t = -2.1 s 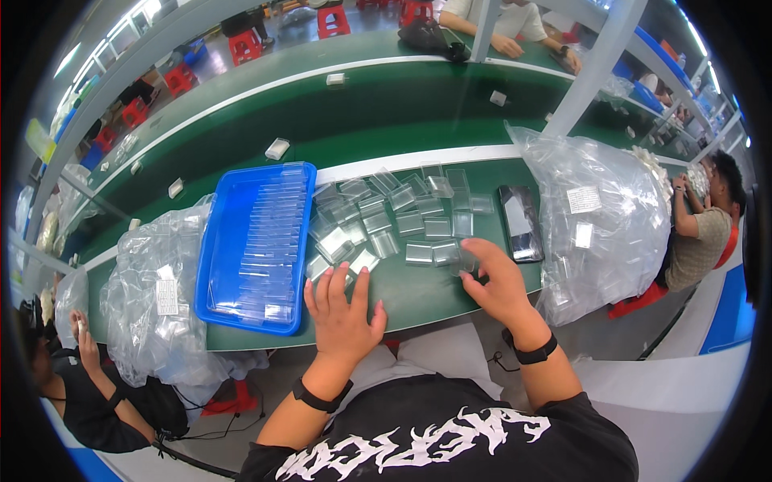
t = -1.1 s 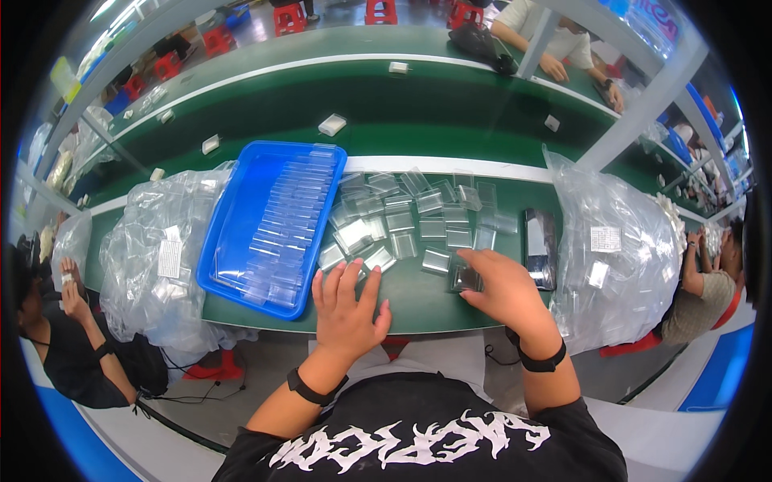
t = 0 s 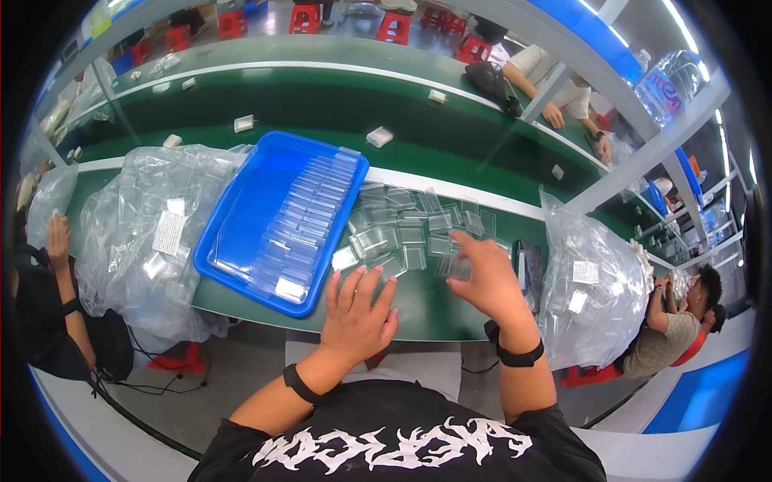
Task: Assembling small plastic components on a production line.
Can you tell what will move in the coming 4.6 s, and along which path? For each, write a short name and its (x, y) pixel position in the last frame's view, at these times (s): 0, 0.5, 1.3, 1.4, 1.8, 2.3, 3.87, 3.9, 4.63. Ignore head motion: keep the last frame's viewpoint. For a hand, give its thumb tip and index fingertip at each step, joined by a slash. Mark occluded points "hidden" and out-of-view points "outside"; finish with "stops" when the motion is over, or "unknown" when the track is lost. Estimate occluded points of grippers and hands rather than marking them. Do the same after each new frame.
stack of clear plastic sleeves: (454, 265) (444, 244) (443, 241) (447, 238) (468, 253) (467, 251) (467, 255) (467, 253) (473, 250)
right hand: (456, 280)/(454, 234) (451, 258)/(437, 213) (453, 251)/(433, 211) (459, 252)/(441, 208) (480, 266)/(467, 222) (477, 266)/(462, 219) (481, 282)/(491, 253) (482, 283)/(491, 253) (507, 253)/(511, 237)

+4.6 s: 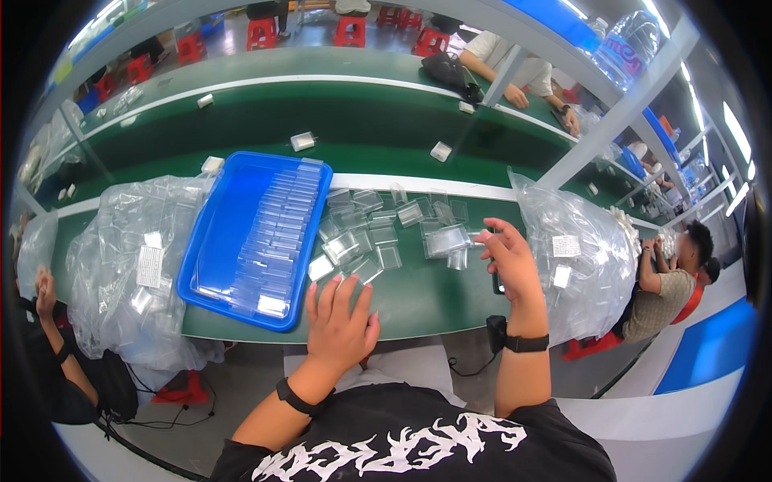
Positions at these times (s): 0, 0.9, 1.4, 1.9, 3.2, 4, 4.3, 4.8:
stack of clear plastic sleeves: (446, 241) (437, 243) (431, 254) (420, 269) (424, 276) (416, 253) stops
right hand: (481, 239)/(484, 223) (450, 231)/(456, 223) (432, 261)/(446, 228) (423, 302)/(433, 239) (419, 297)/(414, 266) (429, 285)/(419, 232) (429, 277)/(428, 224) (463, 301)/(472, 281)

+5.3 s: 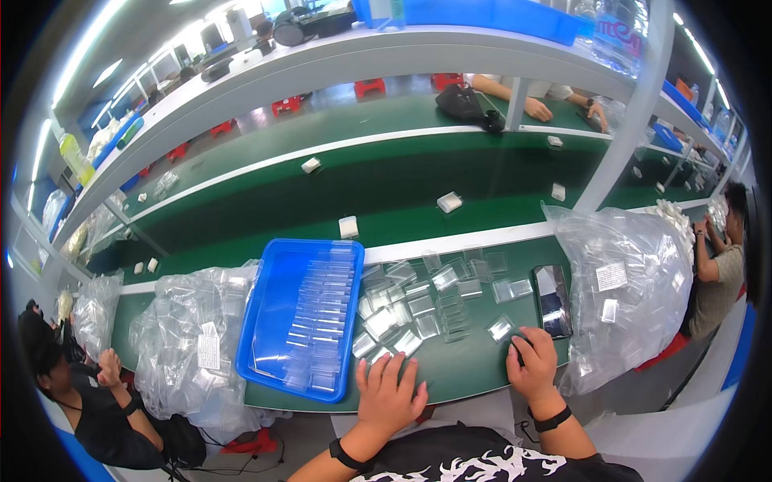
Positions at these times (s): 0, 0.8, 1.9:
left hand: (422, 386)/(413, 365) (424, 390)/(420, 371) outside
right hand: (514, 349)/(517, 339) (524, 344)/(524, 334) (633, 389)/(661, 381)

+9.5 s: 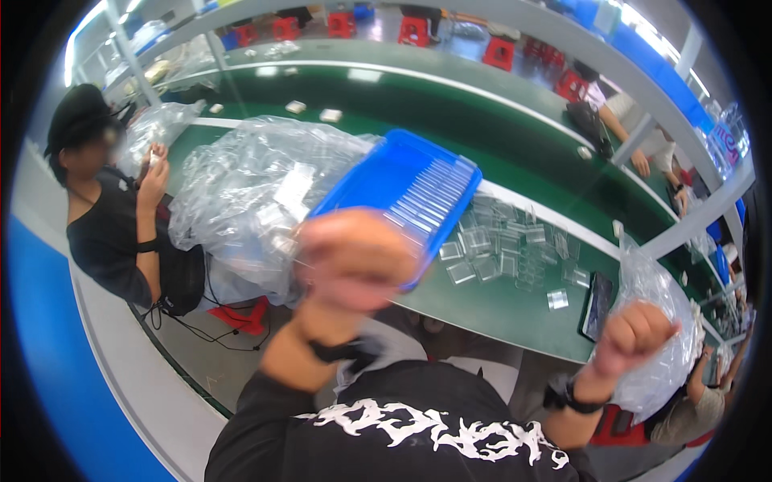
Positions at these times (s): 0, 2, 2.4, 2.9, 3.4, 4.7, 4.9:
left hand: (318, 230)/(330, 276) (175, 418)/(197, 387) (509, 394)/(532, 367) (308, 372)/(312, 356) (434, 347)/(430, 337) (414, 357)/(404, 356) (377, 356)/(371, 351)

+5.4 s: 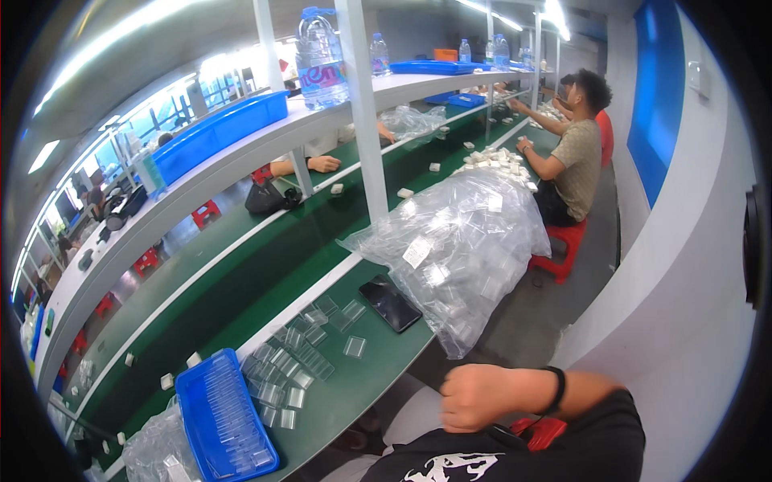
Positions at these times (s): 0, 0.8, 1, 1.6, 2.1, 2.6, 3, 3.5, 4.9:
right hand: (450, 425)/(463, 414) (566, 370)/(570, 379) (532, 386)/(533, 379) (392, 383)/(382, 378) (466, 366)/(479, 368) (261, 388)/(290, 394) (353, 397)/(384, 397) (484, 401)/(501, 393) (471, 404)/(460, 395)

